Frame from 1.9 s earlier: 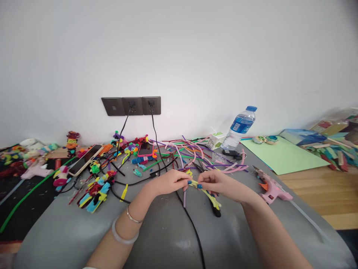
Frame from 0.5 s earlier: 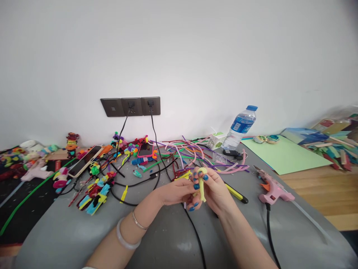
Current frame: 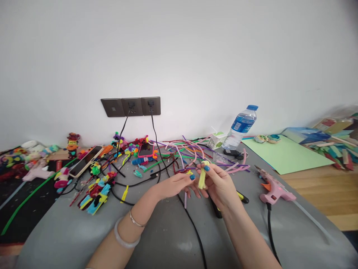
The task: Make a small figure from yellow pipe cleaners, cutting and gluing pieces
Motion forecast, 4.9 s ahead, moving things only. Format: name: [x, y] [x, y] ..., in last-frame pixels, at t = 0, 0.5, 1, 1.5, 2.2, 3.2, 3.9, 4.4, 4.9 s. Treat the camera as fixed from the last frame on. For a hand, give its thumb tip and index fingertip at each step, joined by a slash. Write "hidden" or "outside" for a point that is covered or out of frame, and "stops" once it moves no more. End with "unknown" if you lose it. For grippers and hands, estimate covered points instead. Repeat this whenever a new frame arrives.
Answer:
yellow and black pliers: [224, 197] [224, 197] [224, 197] [224, 197] [216, 187] [231, 202] [225, 205] [299, 188] [221, 183]
long folded yellow pipe cleaner: [202, 176] [200, 177] [199, 177] [199, 172] [191, 162] [189, 162] [194, 169] [182, 157] [186, 177]
left hand: [197, 177]/[208, 191] [202, 181]/[208, 192] [201, 180]/[205, 192] [199, 180]/[193, 191] [189, 169]/[183, 177] [184, 168]/[180, 176] [185, 173]/[186, 178] [176, 164]/[174, 171] [183, 180]/[177, 180]
right hand: [204, 166]/[201, 168] [202, 166]/[198, 169] [199, 169]/[200, 172] [200, 168]/[202, 173] [214, 200]/[221, 181] [244, 219]/[218, 209] [231, 210]/[214, 213] [289, 189]/[258, 179] [214, 187]/[218, 173]

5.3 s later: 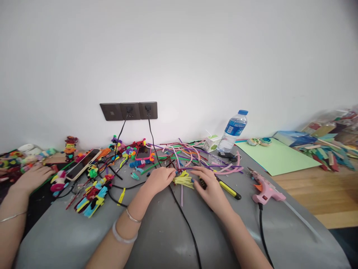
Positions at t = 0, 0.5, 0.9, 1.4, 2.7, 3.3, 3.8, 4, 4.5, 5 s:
bunch of short yellow pipe cleaner pieces: [184, 180] [178, 180] [179, 171] [179, 174] [183, 169] stops
left hand: [175, 173]/[175, 177] [168, 170]/[172, 164] [174, 167]/[178, 162] [175, 174]/[179, 168] [173, 167]/[174, 169] [174, 168]/[175, 162] [173, 166]/[175, 167] [173, 166]/[176, 167] [176, 165]/[174, 166] [173, 159]/[170, 160]
right hand: [195, 180]/[189, 172] [187, 180]/[181, 180] [183, 174]/[183, 176] [182, 170]/[180, 171] [178, 159]/[178, 162] [179, 158]/[179, 159] [181, 156]/[179, 160] [182, 156]/[179, 157] [182, 155]/[182, 156] [182, 160]/[181, 162]

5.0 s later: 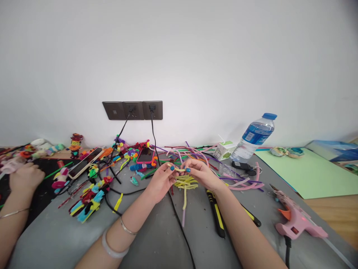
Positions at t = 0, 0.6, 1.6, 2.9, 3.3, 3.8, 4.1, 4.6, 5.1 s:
short yellow pipe cleaner piece: [180, 170] [181, 175] [184, 178] [180, 172] [179, 170] [171, 165] [172, 165] hidden hidden
short yellow pipe cleaner piece: hidden hidden hidden hidden hidden hidden [184, 167] [180, 173] [181, 175]
left hand: [175, 167]/[173, 167] [183, 174]/[178, 175] [185, 180]/[181, 181] [179, 175]/[177, 177] [178, 173]/[176, 173] [174, 166]/[172, 164] [175, 166]/[173, 163] [178, 169]/[178, 168] [179, 171]/[178, 171]
right hand: [186, 169]/[185, 171] [186, 174]/[185, 174] [184, 176]/[184, 175] [183, 170]/[184, 171] [182, 171]/[183, 171] [180, 182]/[180, 182] [183, 168]/[185, 169] [179, 171]/[181, 173] [179, 172]/[181, 174]

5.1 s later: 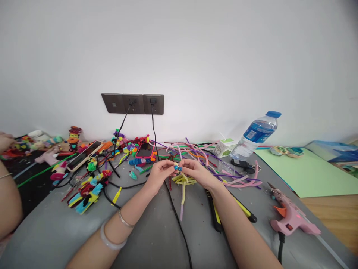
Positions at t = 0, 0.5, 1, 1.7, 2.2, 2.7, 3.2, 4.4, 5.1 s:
short yellow pipe cleaner piece: [180, 170] [178, 169] [177, 168] [179, 166] [179, 163] [179, 165] [181, 172] [178, 165] [177, 166]
left hand: [178, 167]/[177, 166] [175, 162]/[173, 163] [173, 160]/[170, 162] [176, 163]/[173, 164] [176, 164]/[176, 163] [179, 166]/[176, 169] [185, 177]/[181, 178] [177, 168]/[176, 165] [175, 167]/[175, 168]
right hand: [178, 168]/[180, 170] [178, 164]/[179, 166] [178, 167]/[176, 169] [178, 168]/[178, 171] [181, 163]/[182, 164] [184, 161]/[183, 161] [184, 168]/[184, 167] [183, 163]/[186, 166] [182, 164]/[185, 168]

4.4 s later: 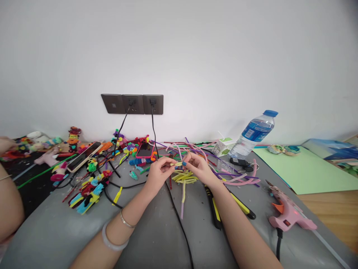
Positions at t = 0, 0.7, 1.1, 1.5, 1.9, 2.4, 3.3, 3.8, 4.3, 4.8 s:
short yellow pipe cleaner piece: [178, 164] [178, 166] [178, 165] [178, 163] [178, 165] [178, 165] [177, 161] [175, 164] [170, 161] [164, 166]
left hand: [177, 167]/[177, 164] [175, 166]/[175, 167] [174, 166]/[177, 168] [175, 165]/[175, 165] [175, 166]/[175, 166] [174, 167]/[175, 167] [177, 165]/[178, 163] [179, 168]/[177, 162] [175, 162]/[174, 163] [167, 159]/[169, 158]
right hand: [183, 162]/[186, 165] [182, 163]/[185, 167] [180, 164]/[184, 167] [181, 164]/[180, 162] [181, 164]/[182, 165] [182, 164]/[184, 166] [183, 161]/[184, 162] [180, 165]/[182, 167] [182, 166]/[181, 167] [184, 172]/[180, 173]

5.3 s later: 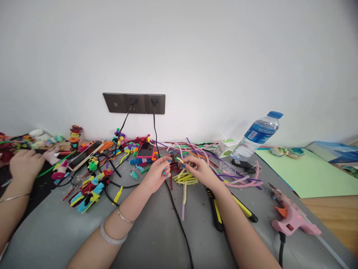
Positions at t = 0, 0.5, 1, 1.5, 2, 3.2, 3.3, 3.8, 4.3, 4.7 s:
left hand: [174, 161]/[171, 160] [176, 163]/[173, 163] [174, 161]/[171, 160] [177, 165]/[175, 164] [176, 162]/[174, 161] [179, 164]/[174, 166] [181, 166]/[176, 168] [185, 173]/[179, 173] [184, 171]/[184, 172] [179, 167]/[176, 168]
right hand: [183, 164]/[180, 165] [181, 171]/[177, 168] [182, 163]/[182, 162] [185, 160]/[184, 160] [185, 161]/[187, 163] [186, 163]/[186, 161] [186, 163]/[186, 161] [183, 164]/[185, 163] [184, 162]/[185, 161] [182, 165]/[184, 166]

